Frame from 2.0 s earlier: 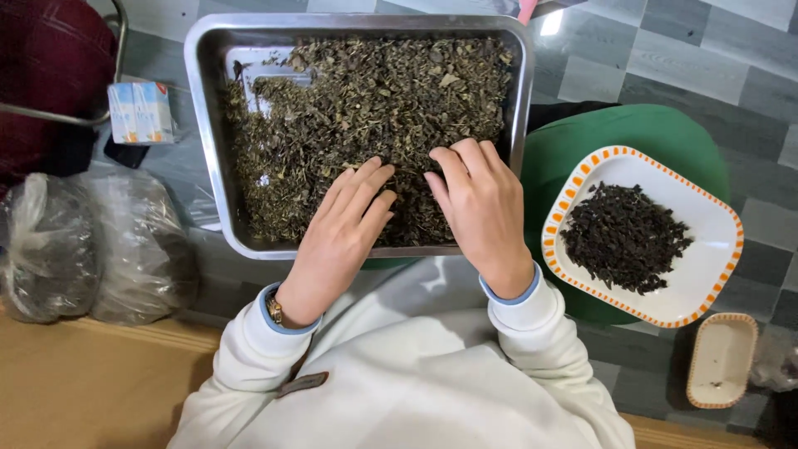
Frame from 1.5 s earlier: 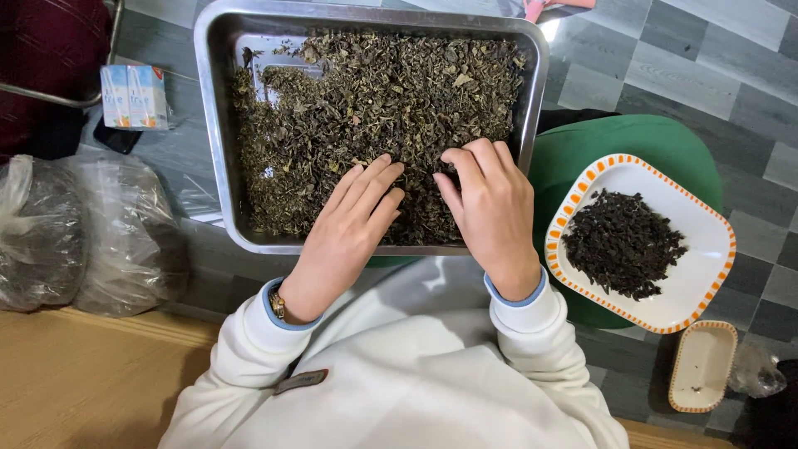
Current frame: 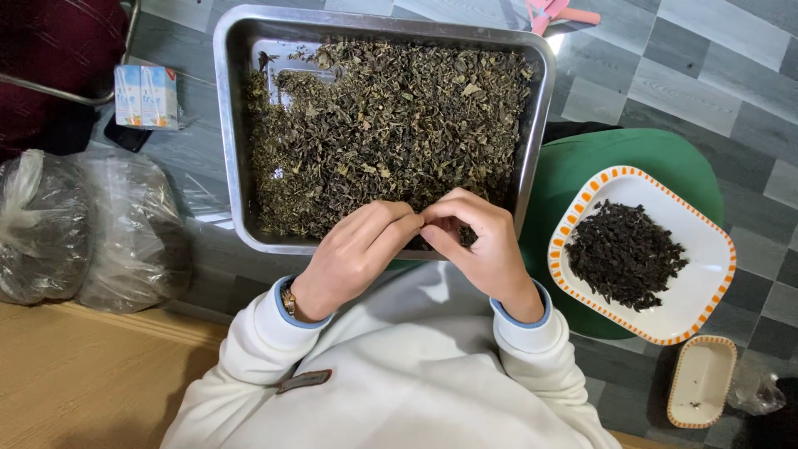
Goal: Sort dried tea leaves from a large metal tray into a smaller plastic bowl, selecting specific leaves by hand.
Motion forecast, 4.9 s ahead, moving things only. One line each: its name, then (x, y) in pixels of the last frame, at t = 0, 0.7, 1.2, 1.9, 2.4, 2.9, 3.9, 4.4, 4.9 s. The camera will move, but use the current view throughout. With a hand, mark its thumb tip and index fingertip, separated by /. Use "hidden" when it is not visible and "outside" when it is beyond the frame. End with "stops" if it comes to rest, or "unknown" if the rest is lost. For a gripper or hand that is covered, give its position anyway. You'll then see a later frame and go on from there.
small dark tea leaf: (421, 222) (633, 241) hidden hidden hidden hidden hidden hidden hidden
clump of dried tea leaves: hidden hidden hidden (386, 184) (395, 181) (400, 167) hidden hidden hidden
small dark tea leaf: hidden hidden hidden hidden hidden hidden (393, 160) (452, 198) (676, 283)
left hand: (414, 222)/(423, 221) (356, 217)/(338, 194) (363, 212)/(351, 171) (365, 227)/(357, 159) (376, 209)/(371, 150) (385, 199)/(384, 144) (384, 185)/(386, 161) (375, 185)/(387, 160) (386, 180)/(391, 161)
right hand: (424, 224)/(418, 221) (637, 249)/(649, 238) (528, 260)/(552, 235) (415, 222)/(427, 180) (420, 210)/(423, 178) (415, 199)/(421, 173) (396, 162)/(389, 150) (456, 196)/(453, 196) (672, 293)/(688, 283)

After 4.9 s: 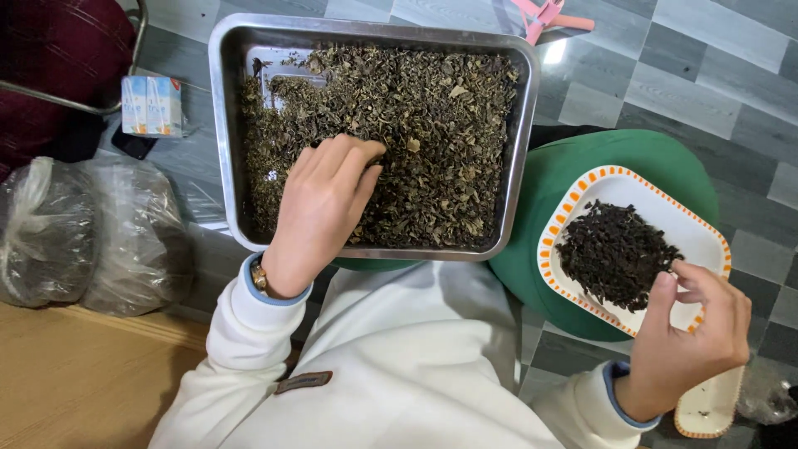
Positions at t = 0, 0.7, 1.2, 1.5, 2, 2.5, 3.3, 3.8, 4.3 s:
dark twisted tea leaf: hidden hidden hidden hidden hidden hidden (439, 181) (411, 162) (415, 178)
left hand: (375, 168)/(378, 149) (406, 156)/(406, 152) (397, 189)/(402, 189) (423, 199)/(421, 201) (420, 206)/(413, 210) (425, 213)/(414, 218) (437, 184)/(437, 175) (409, 162)/(404, 160) (401, 174)/(398, 171)
right hand: (667, 279)/(682, 267) (500, 215)/(507, 207) (454, 148)/(466, 139) (453, 152)/(457, 145) (452, 156)/(457, 146) (457, 152)/(459, 150) (450, 176)/(444, 174) (434, 180)/(440, 168) (422, 175)/(416, 167)

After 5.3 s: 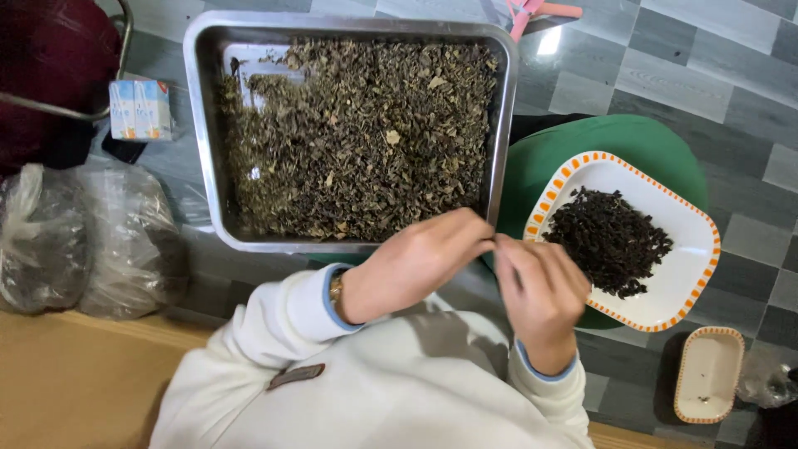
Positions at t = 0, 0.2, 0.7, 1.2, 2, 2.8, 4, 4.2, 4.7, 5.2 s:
dark twisted tea leaf: (495, 238) (557, 253) (646, 245) hidden hidden hidden hidden hidden hidden hidden
small dark tea leaf: hidden hidden hidden hidden hidden (334, 191) (424, 246) (450, 259) (668, 273) hidden
left hand: (480, 240)/(489, 236) (525, 253)/(533, 244) (564, 278)/(582, 272) (397, 249)/(388, 246) (325, 187)/(323, 173) (329, 197)/(323, 186) (407, 242)/(416, 248) (430, 261)/(440, 260) (396, 194)/(387, 174) (383, 197)/(380, 191)
right hand: (504, 237)/(500, 244) (571, 260)/(575, 253) (651, 256)/(661, 244) (467, 142)/(456, 120) (508, 172)/(503, 163) (561, 270)/(565, 261) (416, 245)/(421, 253) (445, 262)/(446, 263) (667, 281)/(678, 269) (501, 242)/(505, 229)

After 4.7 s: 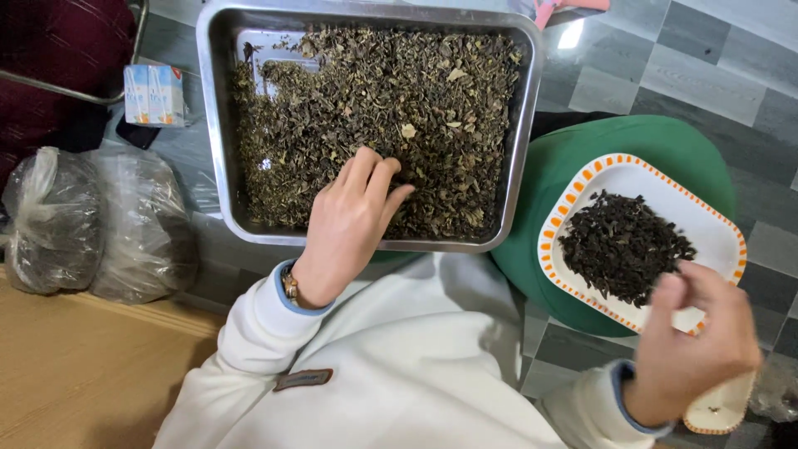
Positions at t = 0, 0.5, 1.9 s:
left hand: (402, 187)/(394, 166) (390, 189)/(387, 183) (418, 187)/(420, 185)
right hand: (676, 277)/(688, 265) (508, 236)/(513, 223) (436, 195)/(439, 191)

